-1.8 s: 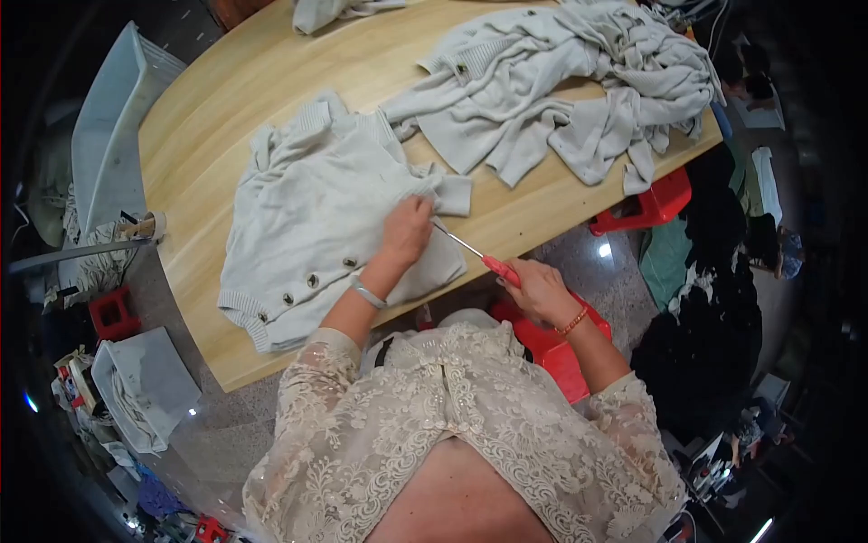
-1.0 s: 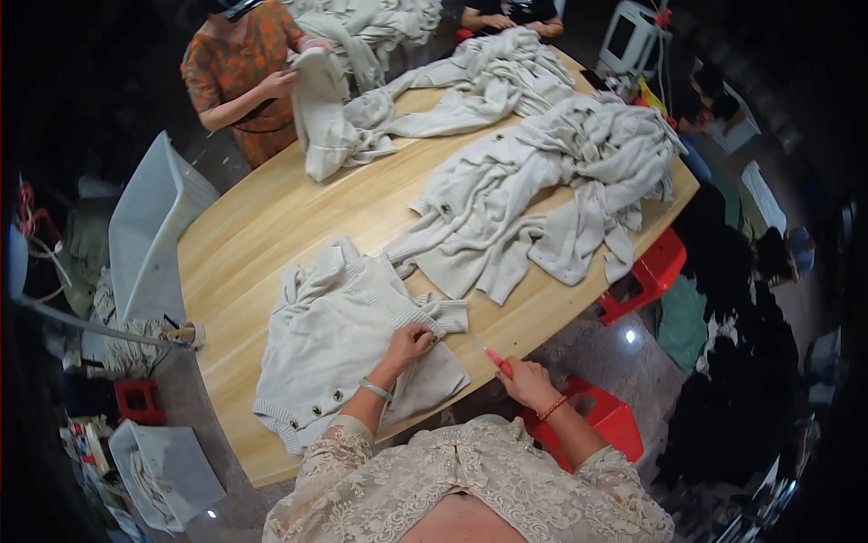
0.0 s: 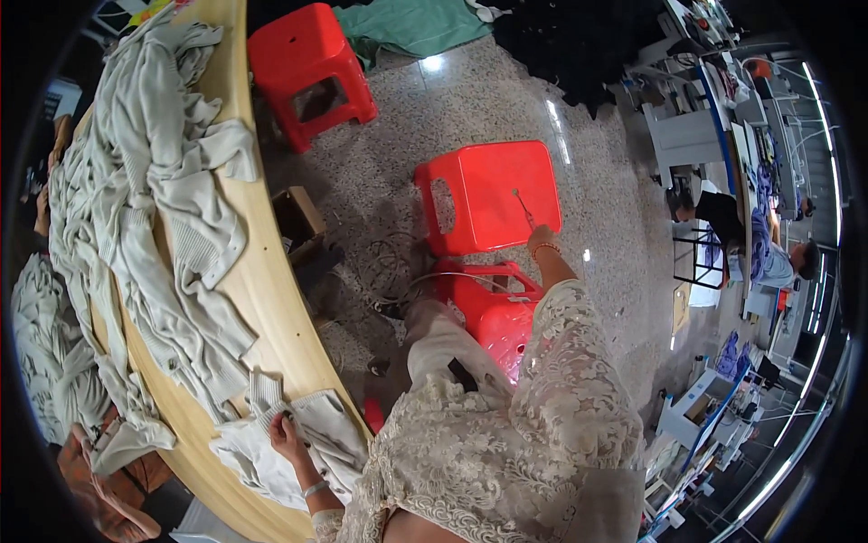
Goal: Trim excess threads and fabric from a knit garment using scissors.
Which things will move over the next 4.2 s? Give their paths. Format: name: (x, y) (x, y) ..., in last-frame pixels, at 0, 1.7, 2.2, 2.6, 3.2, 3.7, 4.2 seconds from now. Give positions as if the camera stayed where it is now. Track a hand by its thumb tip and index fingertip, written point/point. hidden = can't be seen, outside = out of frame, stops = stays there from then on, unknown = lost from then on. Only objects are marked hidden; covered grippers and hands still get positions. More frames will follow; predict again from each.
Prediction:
red-handled metal tool: (526, 212) (508, 262) stops
light grey buttoned knit cardigan: (267, 455) outside outside outside outside outside outside
right hand: (536, 233)/(538, 234) (358, 335)/(352, 324) (308, 396)/(288, 396) (303, 396)/(285, 404) (198, 460)/(193, 467) (268, 422)/(253, 414) (203, 422)/(206, 414)

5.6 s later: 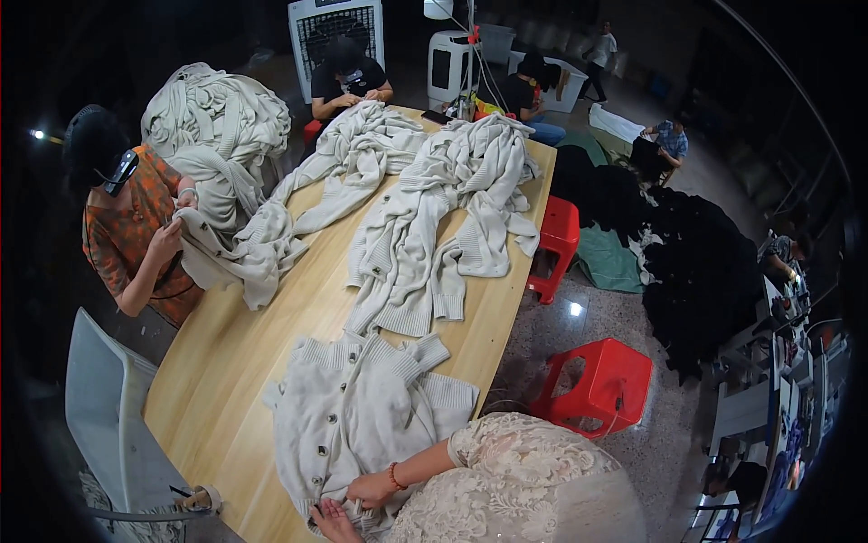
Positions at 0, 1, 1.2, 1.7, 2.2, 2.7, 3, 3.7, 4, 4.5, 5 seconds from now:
light grey buttoned knit cardigan: (359, 414) outside outside outside (246, 517) (259, 508) (260, 505) (253, 509) (258, 504) (246, 483) (266, 464)
left hand: (316, 511)/(322, 503) (350, 496)/(355, 499) (347, 493)/(353, 497) (353, 499)/(353, 497) (348, 502)/(348, 499) (346, 504)/(345, 498) (347, 504)/(348, 499) (350, 510)/(352, 504) (350, 510)/(351, 505) (356, 502)/(326, 494) (368, 496)/(353, 488)
right hand: (368, 507)/(360, 501) (364, 496)/(349, 490) (359, 493)/(342, 488) (365, 495)/(353, 486) (359, 491)/(349, 491) (365, 505)/(355, 500) (363, 503)/(350, 496) (362, 496)/(352, 501) (359, 504)/(355, 504) (362, 487)/(361, 484) (369, 492)/(366, 485)

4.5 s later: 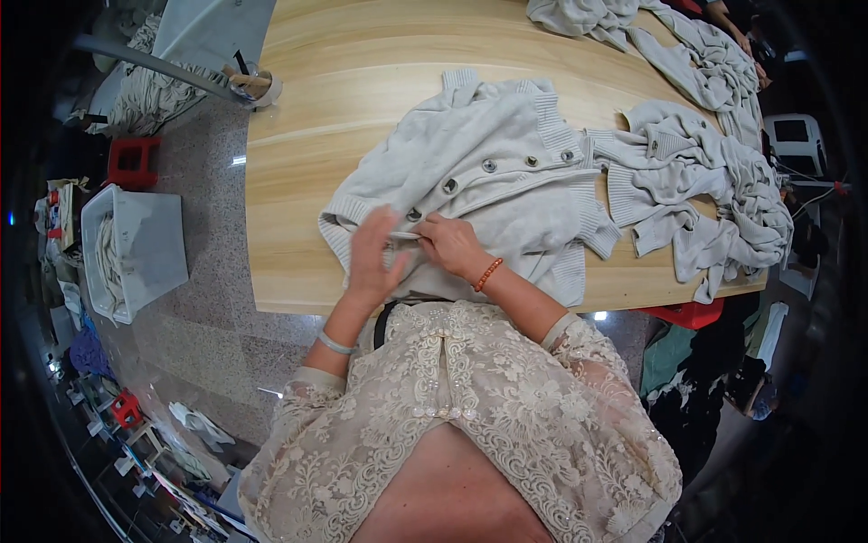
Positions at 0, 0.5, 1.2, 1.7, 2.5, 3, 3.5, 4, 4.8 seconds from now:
left hand: (404, 249)/(397, 215) (406, 245)/(405, 224) (419, 217)/(419, 217) (418, 232)/(424, 224) (408, 231)/(396, 224) (449, 201)/(449, 193) (460, 205)/(459, 205) (460, 222)/(463, 216) (453, 225)/(455, 220)
right hand: (422, 241)/(423, 237) (416, 247)/(421, 240) (424, 236)/(425, 217) (437, 236)/(426, 226) (463, 231)/(466, 225) (462, 232)/(464, 226) (464, 226)/(466, 205) (478, 230)/(468, 220) (477, 236)/(466, 229)

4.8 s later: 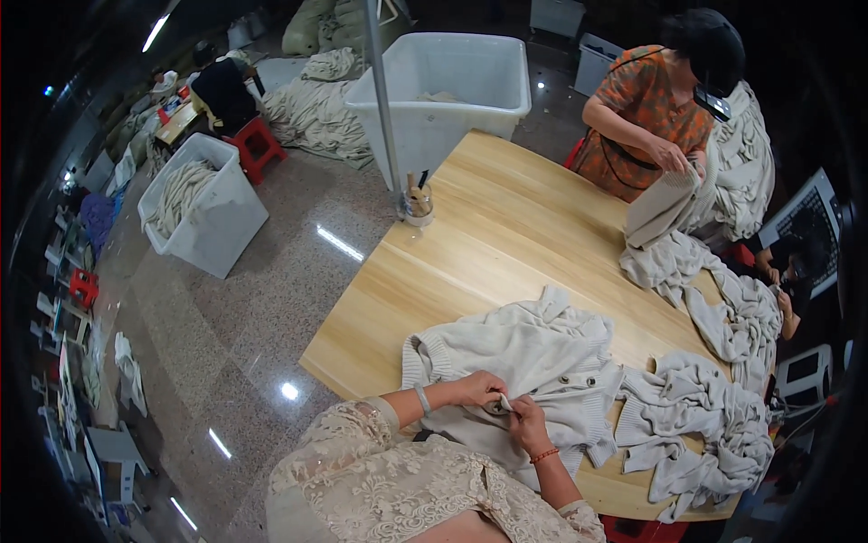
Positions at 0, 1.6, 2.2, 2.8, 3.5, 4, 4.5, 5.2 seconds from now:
left hand: (499, 397)/(502, 394) (517, 394)/(519, 391) (525, 405)/(522, 403) (517, 406)/(517, 404) (484, 406)/(483, 396) (525, 408)/(525, 405) (527, 411)/(522, 411) (511, 415)/(518, 414)
right hand: (512, 413)/(507, 404) (522, 414)/(524, 408) (524, 415)/(533, 401) (526, 418)/(524, 406) (525, 432)/(529, 431) (526, 433)/(529, 428) (524, 425)/(535, 414) (526, 429)/(524, 422)

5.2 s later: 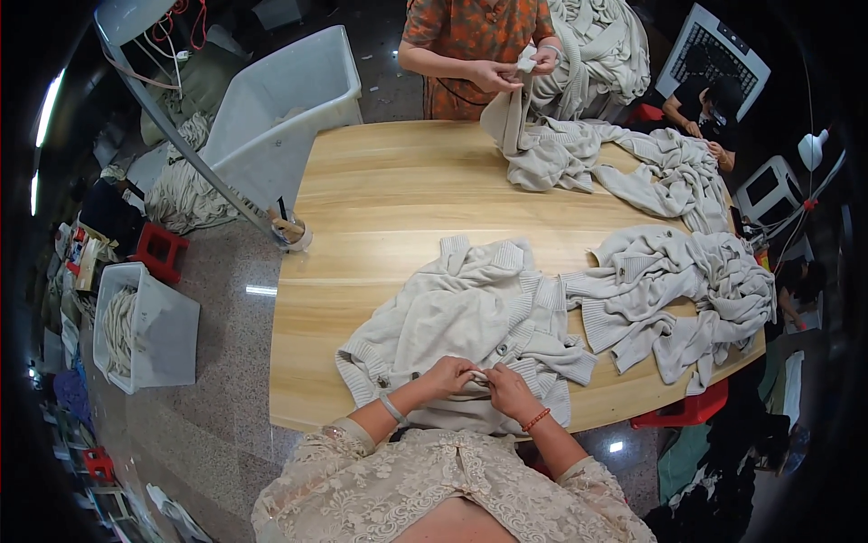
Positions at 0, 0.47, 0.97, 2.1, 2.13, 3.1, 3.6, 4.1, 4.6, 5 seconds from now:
light grey buttoned knit cardigan: (465, 335) (467, 342) (478, 334) (471, 338) (472, 337) (467, 344) (479, 334) (421, 293) hidden hidden
light grey buttoned knit cardigan: hidden hidden hidden hidden hidden hidden hidden (462, 389) (468, 349) (461, 348)
left hand: (472, 376)/(478, 371) (461, 390)/(460, 383) (483, 365)/(491, 359) (485, 379)/(489, 372) (484, 377)/(488, 371) (461, 389)/(469, 371) (496, 421)/(508, 372) (386, 249)/(394, 226) (408, 336)/(406, 325) (400, 391)/(408, 380)
right hand: (492, 383)/(487, 378) (482, 398)/(485, 391) (505, 382)/(512, 377) (500, 385)/(498, 373) (501, 384)/(498, 372) (541, 391)/(546, 342) (543, 351)/(532, 324) (526, 361)/(536, 343) (508, 385)/(510, 364) (519, 375)/(514, 359)

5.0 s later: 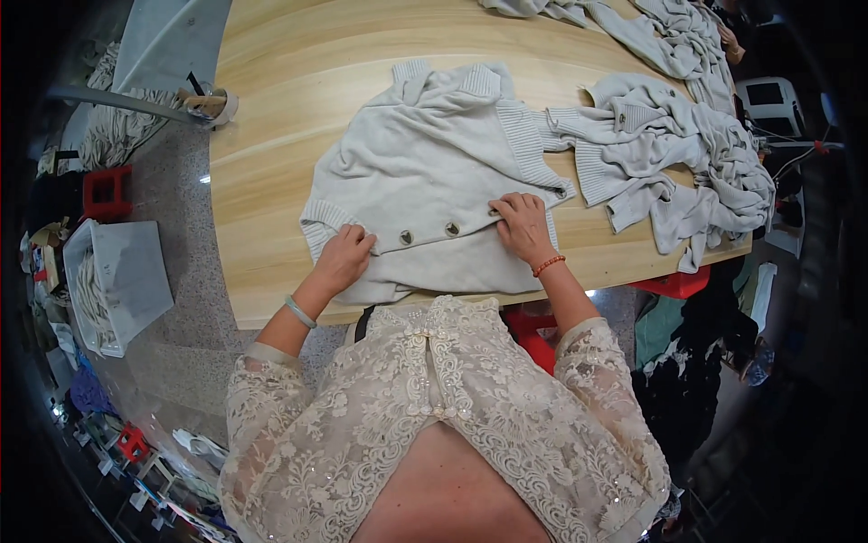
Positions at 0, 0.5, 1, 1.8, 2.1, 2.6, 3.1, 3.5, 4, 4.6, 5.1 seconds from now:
light grey buttoned knit cardigan: (431, 193) (440, 177) (439, 186) (438, 187) (431, 187) (432, 183) (443, 185) (443, 185) (442, 180) (440, 185) (446, 187)
left hand: (366, 254)/(373, 240) (294, 155)/(294, 144) (324, 249)/(319, 226) (347, 242)/(342, 234) (354, 239)/(347, 232) (354, 235)/(355, 238) (389, 241)/(381, 233) (383, 240)/(380, 234) (338, 209)/(333, 202) (354, 230)/(353, 236) (368, 225)/(359, 234)
right hand: (503, 223)/(496, 203) (575, 133)/(563, 123) (531, 180)/(542, 169) (589, 187)/(594, 186) (434, 215)/(429, 190) (360, 274)/(344, 243) (359, 338)/(323, 316) (363, 330)/(332, 303) (367, 236)/(359, 215) (366, 244)/(363, 233) (384, 236)/(368, 215)

